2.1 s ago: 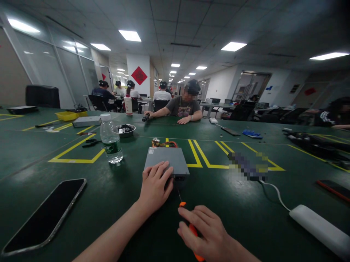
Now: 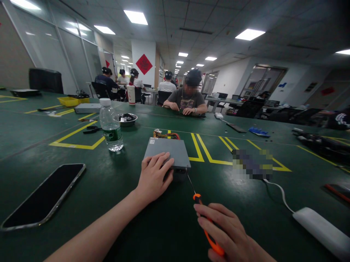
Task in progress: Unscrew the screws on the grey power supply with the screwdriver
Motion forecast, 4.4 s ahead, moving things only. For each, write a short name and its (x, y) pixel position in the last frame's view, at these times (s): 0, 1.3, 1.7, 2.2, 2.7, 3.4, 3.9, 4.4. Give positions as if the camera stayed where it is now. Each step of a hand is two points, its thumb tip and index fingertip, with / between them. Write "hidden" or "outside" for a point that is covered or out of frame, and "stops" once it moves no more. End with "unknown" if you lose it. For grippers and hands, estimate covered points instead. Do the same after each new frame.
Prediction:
orange and black screwdriver: (201, 209) (197, 209) (199, 210) (197, 210) (196, 210) (197, 210) (195, 210) (194, 211)
right hand: (211, 260)/(199, 224) outside/(198, 226) (204, 253)/(201, 230) (203, 261)/(199, 232) (203, 259)/(198, 229) (201, 248)/(198, 231) (195, 256)/(194, 229) (196, 257)/(195, 227)

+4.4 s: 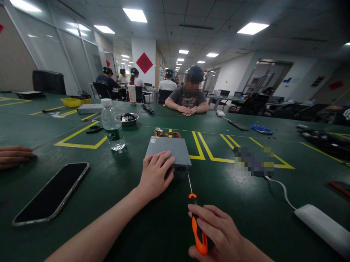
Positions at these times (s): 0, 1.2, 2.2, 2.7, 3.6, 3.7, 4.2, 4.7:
orange and black screwdriver: (194, 207) (195, 206) (185, 207) (178, 207) (179, 208) (179, 207) (184, 206) (181, 206)
right hand: (196, 251)/(195, 223) (200, 248)/(191, 224) (187, 256)/(184, 222) (180, 261)/(177, 230) (179, 244)/(177, 235) (180, 237)/(178, 231) (184, 236)/(181, 232) (182, 232)/(179, 226)

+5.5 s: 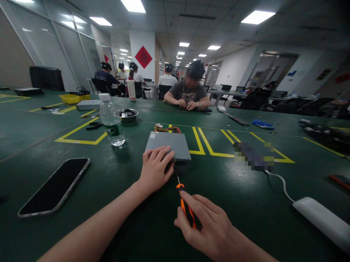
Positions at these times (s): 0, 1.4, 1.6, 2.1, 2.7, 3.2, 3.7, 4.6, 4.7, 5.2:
orange and black screwdriver: (183, 197) (189, 196) (198, 203) (206, 198) (205, 197) (205, 197) (197, 201) (197, 199) stops
right hand: (186, 215)/(180, 216) (190, 209)/(186, 211) (201, 215)/(199, 218) (207, 206)/(205, 211) (206, 207)/(204, 210) (206, 208)/(203, 211) (195, 220)/(191, 213) (200, 223)/(192, 214) (198, 223)/(195, 218) (202, 227)/(191, 215)

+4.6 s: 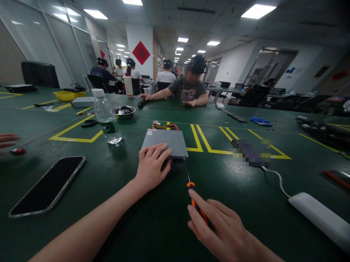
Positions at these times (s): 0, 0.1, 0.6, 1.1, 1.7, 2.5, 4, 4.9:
right hand: (196, 220)/(189, 212) (194, 220)/(191, 215) (199, 224)/(188, 212) (199, 228)/(185, 212) (196, 233)/(184, 217) (188, 234)/(187, 218) (200, 215)/(188, 209) (197, 209)/(188, 205)

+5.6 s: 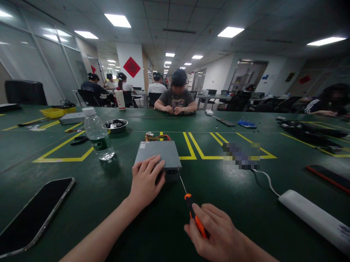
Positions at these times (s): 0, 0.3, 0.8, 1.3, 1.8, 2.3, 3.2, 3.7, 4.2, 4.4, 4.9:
orange and black screwdriver: (191, 206) (191, 204) (182, 208) (180, 205) (183, 203) (175, 210) (174, 209) (174, 208) (174, 209) (178, 209) (176, 210)
right hand: (193, 220)/(188, 222) (195, 222)/(188, 225) (186, 229)/(181, 231) (185, 224)/(180, 226) (189, 222)/(181, 222) (179, 233)/(168, 229) (172, 231)/(169, 211) (172, 231)/(170, 216) (176, 229)/(175, 213) (178, 227)/(177, 208) (169, 229)/(173, 209)

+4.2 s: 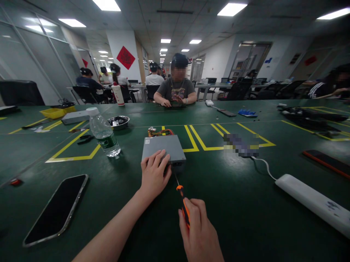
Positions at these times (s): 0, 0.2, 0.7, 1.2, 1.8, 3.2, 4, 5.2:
orange and black screwdriver: (183, 196) (186, 197) (184, 198) (183, 198) (181, 195) (179, 197) (195, 197) (189, 195)
right hand: (186, 213)/(183, 200) (187, 211)/(185, 195) (180, 212)/(181, 197) (183, 209)/(182, 196) (186, 213)/(174, 209) (181, 222)/(178, 214) (201, 212)/(196, 215) (189, 227)/(185, 212)

